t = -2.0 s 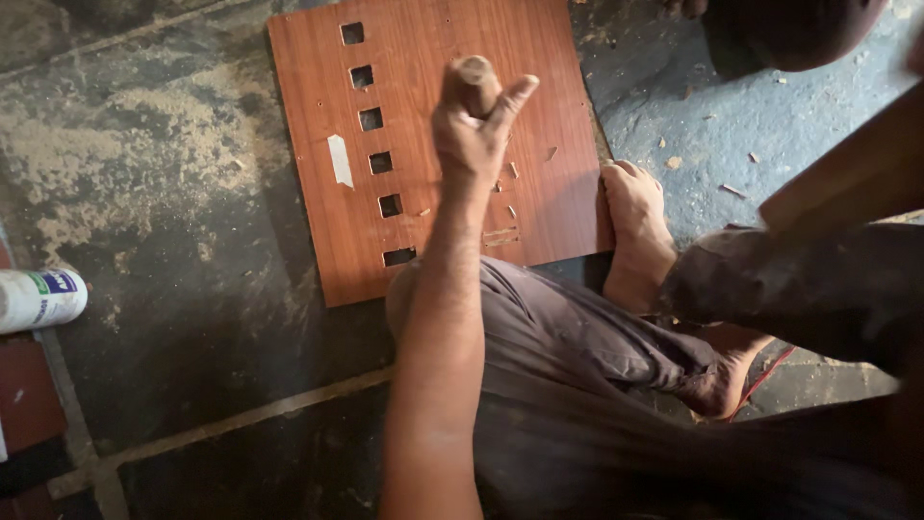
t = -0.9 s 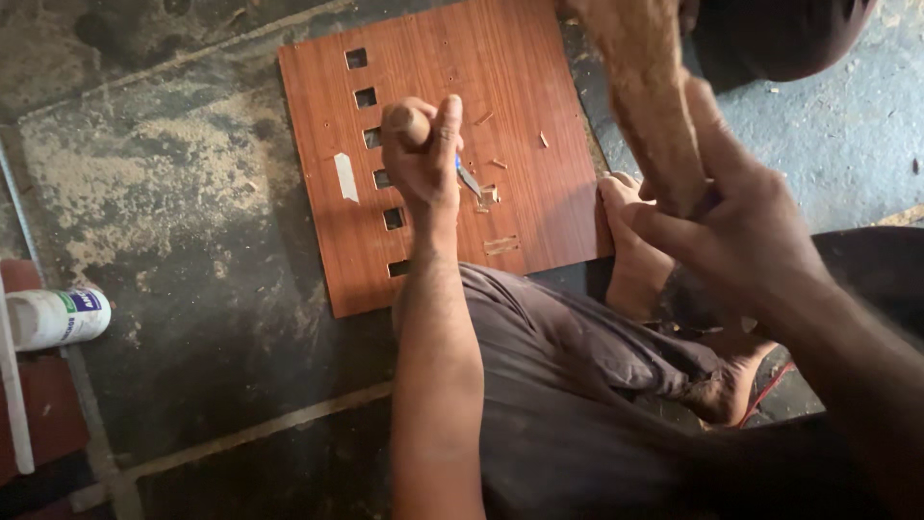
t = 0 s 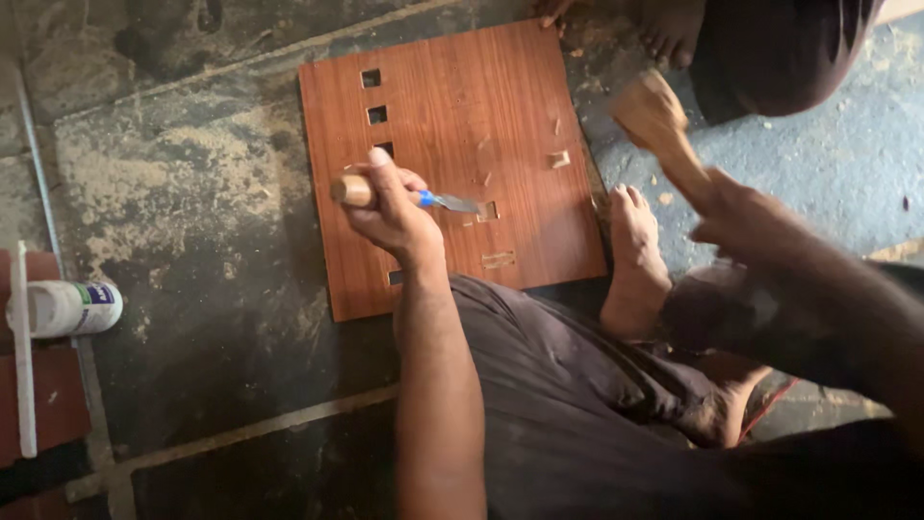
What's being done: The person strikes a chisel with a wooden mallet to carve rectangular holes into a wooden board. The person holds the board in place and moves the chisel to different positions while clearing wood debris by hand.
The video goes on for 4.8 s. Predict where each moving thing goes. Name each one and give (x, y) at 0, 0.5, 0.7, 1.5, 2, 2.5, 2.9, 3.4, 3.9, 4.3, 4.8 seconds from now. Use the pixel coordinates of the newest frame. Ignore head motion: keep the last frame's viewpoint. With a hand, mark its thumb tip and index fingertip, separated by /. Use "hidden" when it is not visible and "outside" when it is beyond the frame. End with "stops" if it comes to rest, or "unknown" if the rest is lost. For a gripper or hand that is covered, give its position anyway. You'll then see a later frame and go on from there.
chisel with wooden handle and blue collar: (410, 198) (519, 174) (593, 117) (632, 134) stops
wooden mallet: (676, 152) (759, 217) stops
red-brown wooden board with square holes: (452, 170) (452, 170) (452, 170) (456, 172) (470, 41) (540, 36) (495, 260) (518, 271) (475, 58) (447, 149) (435, 147)
left hand: (377, 156)/(384, 172) (453, 145)/(467, 144) (523, 185)/(517, 183) (310, 211)/(320, 250) (222, 91)/(209, 107) (160, 171)/(184, 178) (192, 305)/(41, 296) (98, 312)/outside (202, 156)/(207, 149) (285, 191)/(286, 187) (313, 233)/(298, 235)
right hand: (670, 232)/(697, 165) (559, 240)/(561, 215) (600, 179)/(606, 157) (565, 203)/(580, 148) (572, 184)/(584, 142) (601, 174)/(592, 161) (572, 211)/(556, 167) (574, 202)/(565, 155) (618, 147)/(619, 118) (569, 168)/(572, 120) (569, 209)/(580, 166)

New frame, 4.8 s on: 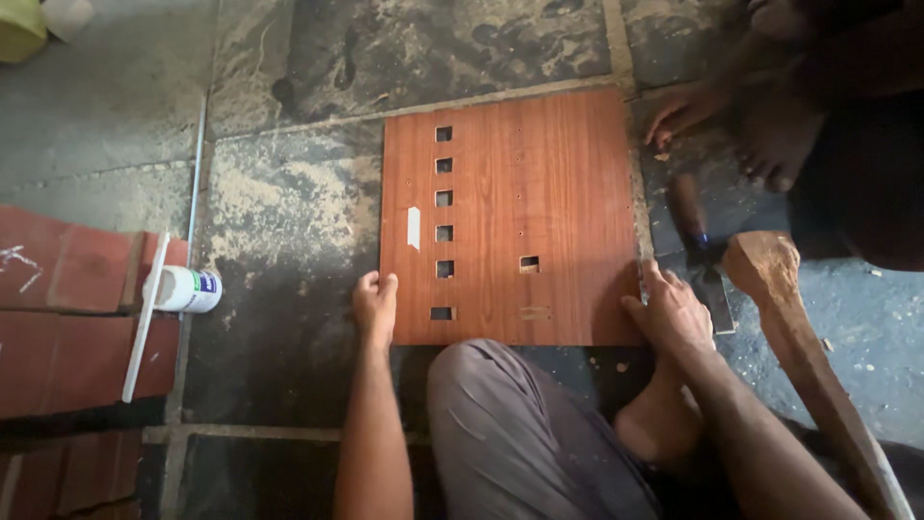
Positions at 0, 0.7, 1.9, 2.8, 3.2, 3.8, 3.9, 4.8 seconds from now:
chisel with wooden handle and blue collar: (699, 243) (699, 243) (699, 243) (699, 243) (697, 227) (701, 214) (691, 207) hidden
wooden mallet: (808, 354) (808, 354) (808, 354) (808, 354) (808, 354) (808, 354) (808, 354) (853, 272)
red-brown wooden board with square holes: (508, 224) (512, 249) (517, 253) (519, 275) (520, 282) (536, 274) stops
left hand: (392, 274)/(380, 273) (398, 313)/(383, 311) (417, 337)/(384, 312) (420, 356)/(395, 331) (419, 362)/(392, 338) (424, 343)/(417, 325) (457, 333)/(444, 308) (438, 351)/(430, 328)
right hand: (626, 305)/(645, 266) (609, 327)/(646, 300) (620, 331)/(629, 298) (630, 338)/(638, 300) (706, 287)/(716, 287) (709, 255)/(715, 251) (690, 257)/(695, 248) (817, 294)/(824, 289)

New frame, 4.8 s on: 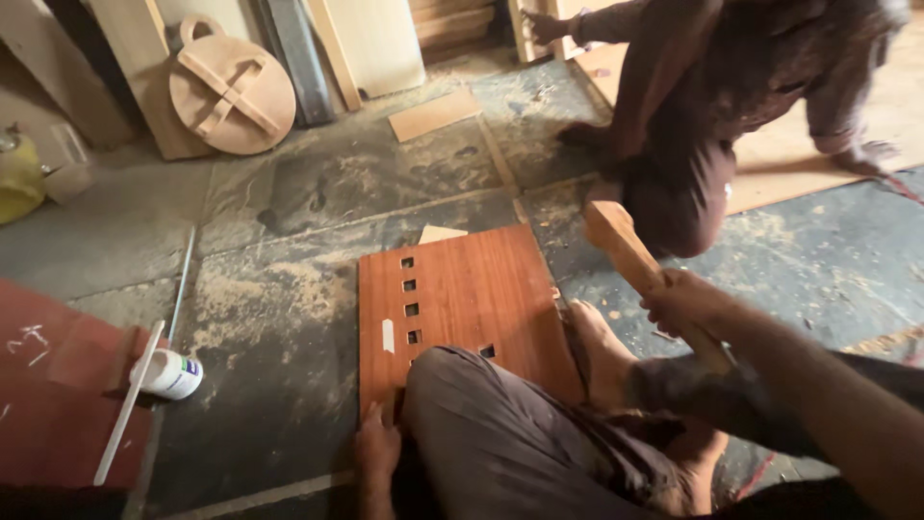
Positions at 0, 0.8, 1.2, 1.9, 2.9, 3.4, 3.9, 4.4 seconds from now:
chisel with wooden handle and blue collar: hidden (394, 410) hidden hidden hidden hidden (386, 423) (348, 402)
wooden mallet: (650, 277) (613, 363) (628, 354) (615, 356) (613, 409) (624, 451) (621, 424) (626, 423)
left hand: (389, 419)/(381, 399) (392, 426)/(381, 402) (395, 440)/(388, 416) (381, 439)/(372, 410) (395, 441)/(377, 412) (387, 444)/(374, 411) (396, 438)/(370, 413) (367, 406)/(336, 407)
right hand: (645, 302)/(650, 301) (621, 380)/(613, 374) (585, 324)/(588, 328) (563, 288)/(577, 231) (650, 443)/(628, 445) (650, 501)/(640, 487) (656, 494)/(646, 481) (663, 504)/(644, 470)

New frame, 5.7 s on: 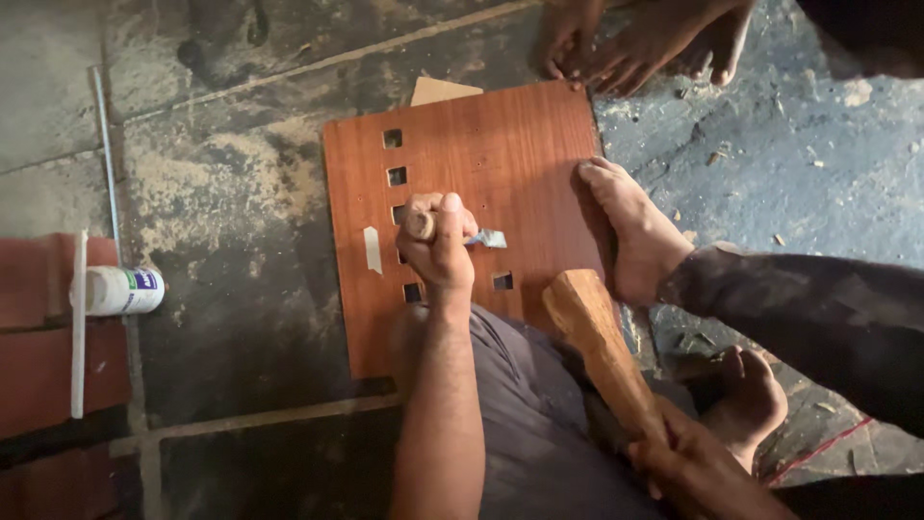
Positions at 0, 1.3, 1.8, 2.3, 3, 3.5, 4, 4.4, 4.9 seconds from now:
chisel with wooden handle and blue collar: (455, 233) (462, 222) (472, 212) (470, 212) (467, 211) (462, 218) (470, 205) (474, 199) (452, 200)
wooden mallet: (612, 364) (640, 319) (600, 152) (526, 154) (602, 205) (690, 271) (673, 256) (540, 132) (688, 291)
left hand: (450, 199)/(450, 213) (473, 186)/(469, 204) (496, 189)/(486, 205) (499, 199)/(488, 193) (484, 184)/(480, 197) (471, 184)/(468, 203) (486, 174)/(480, 192) (498, 183)/(482, 194) (463, 169)/(459, 190)
right hand: (627, 448)/(621, 405) (662, 433)/(677, 365) (627, 289)/(673, 161) (599, 268)/(613, 141) (621, 295)/(638, 206) (676, 339)/(714, 261) (667, 335)/(703, 252) (606, 260)/(637, 151) (709, 394)/(715, 298)

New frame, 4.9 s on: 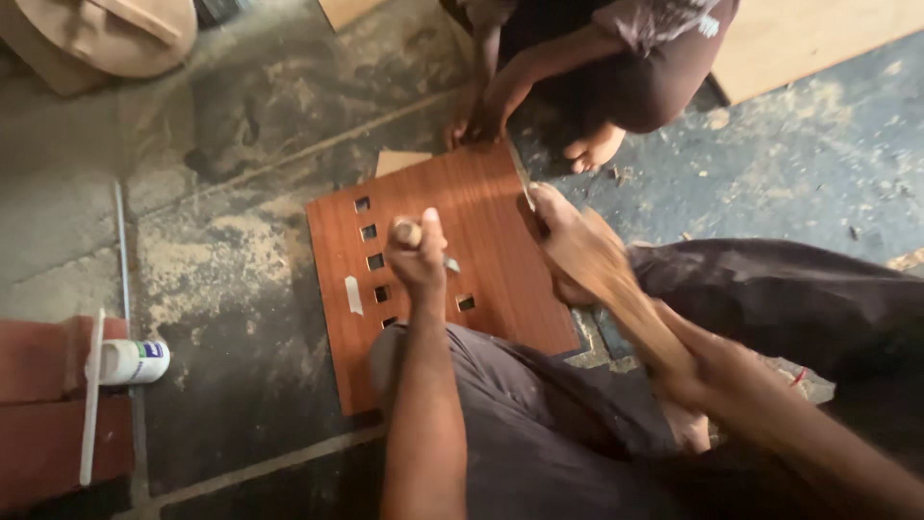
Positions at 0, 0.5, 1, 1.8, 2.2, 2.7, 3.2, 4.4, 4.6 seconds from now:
chisel with wooden handle and blue collar: (422, 244) (357, 202) outside (515, 234) (488, 172) (391, 214) (399, 194) (413, 194) (413, 194)
wooden mallet: (624, 296) (820, 291) (747, 263) (650, 247) (616, 286) (626, 296) stops
left hand: (428, 218)/(426, 235) (396, 173)/(364, 173) outside (614, 245)/(592, 183) (557, 193)/(541, 134) (392, 159)/(390, 169) (415, 158)/(409, 184) (431, 163)/(428, 180) (430, 163)/(426, 180)
right hand: (654, 382)/(648, 300) (826, 390)/(810, 322) (768, 349)/(731, 305) (627, 298)/(622, 294) (609, 303)/(601, 288) (617, 310)/(615, 273) (626, 315)/(623, 283) (617, 311)/(622, 272) (623, 312)/(624, 281)

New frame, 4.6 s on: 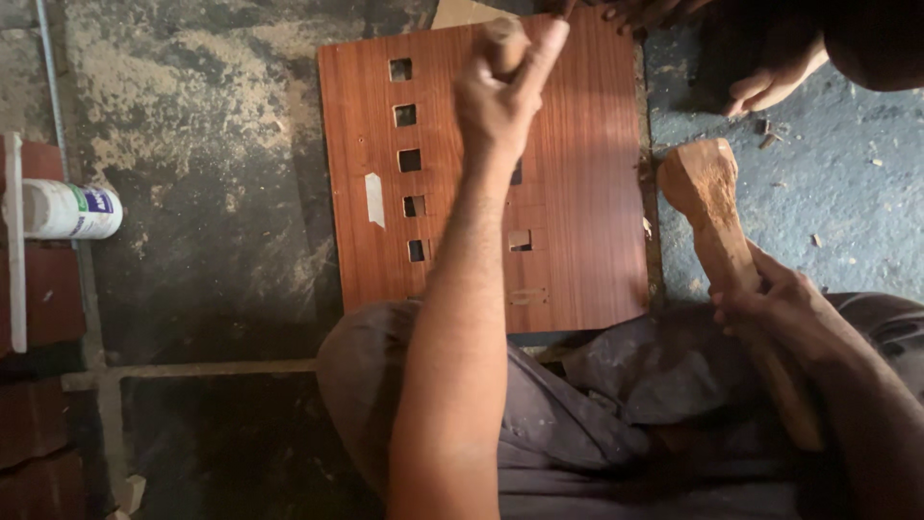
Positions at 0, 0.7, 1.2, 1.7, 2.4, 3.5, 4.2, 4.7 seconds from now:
chisel with wooden handle and blue collar: (507, 79) (500, 82) (501, 74) (493, 83) (503, 91) (503, 90) (431, 204) (431, 203)
wooden mallet: (731, 272) (875, 107) (865, 156) (695, 169) (728, 274) (649, 160) (652, 319) (653, 320)
left hand: (552, 35)/(529, 59) (538, 35)/(518, 59) (541, 42)/(523, 66) (533, 39)/(513, 64) (544, 49)/(526, 70) (538, 71)/(519, 70) (356, 152)/(374, 180) (350, 154)/(373, 183)
right hand: (716, 297)/(721, 253) (758, 182)/(770, 171) (591, 124)/(584, 30) (685, 268)/(733, 161) (714, 334)/(744, 260) (653, 268)/(694, 149) (650, 347)/(633, 288) (646, 355)/(635, 289)

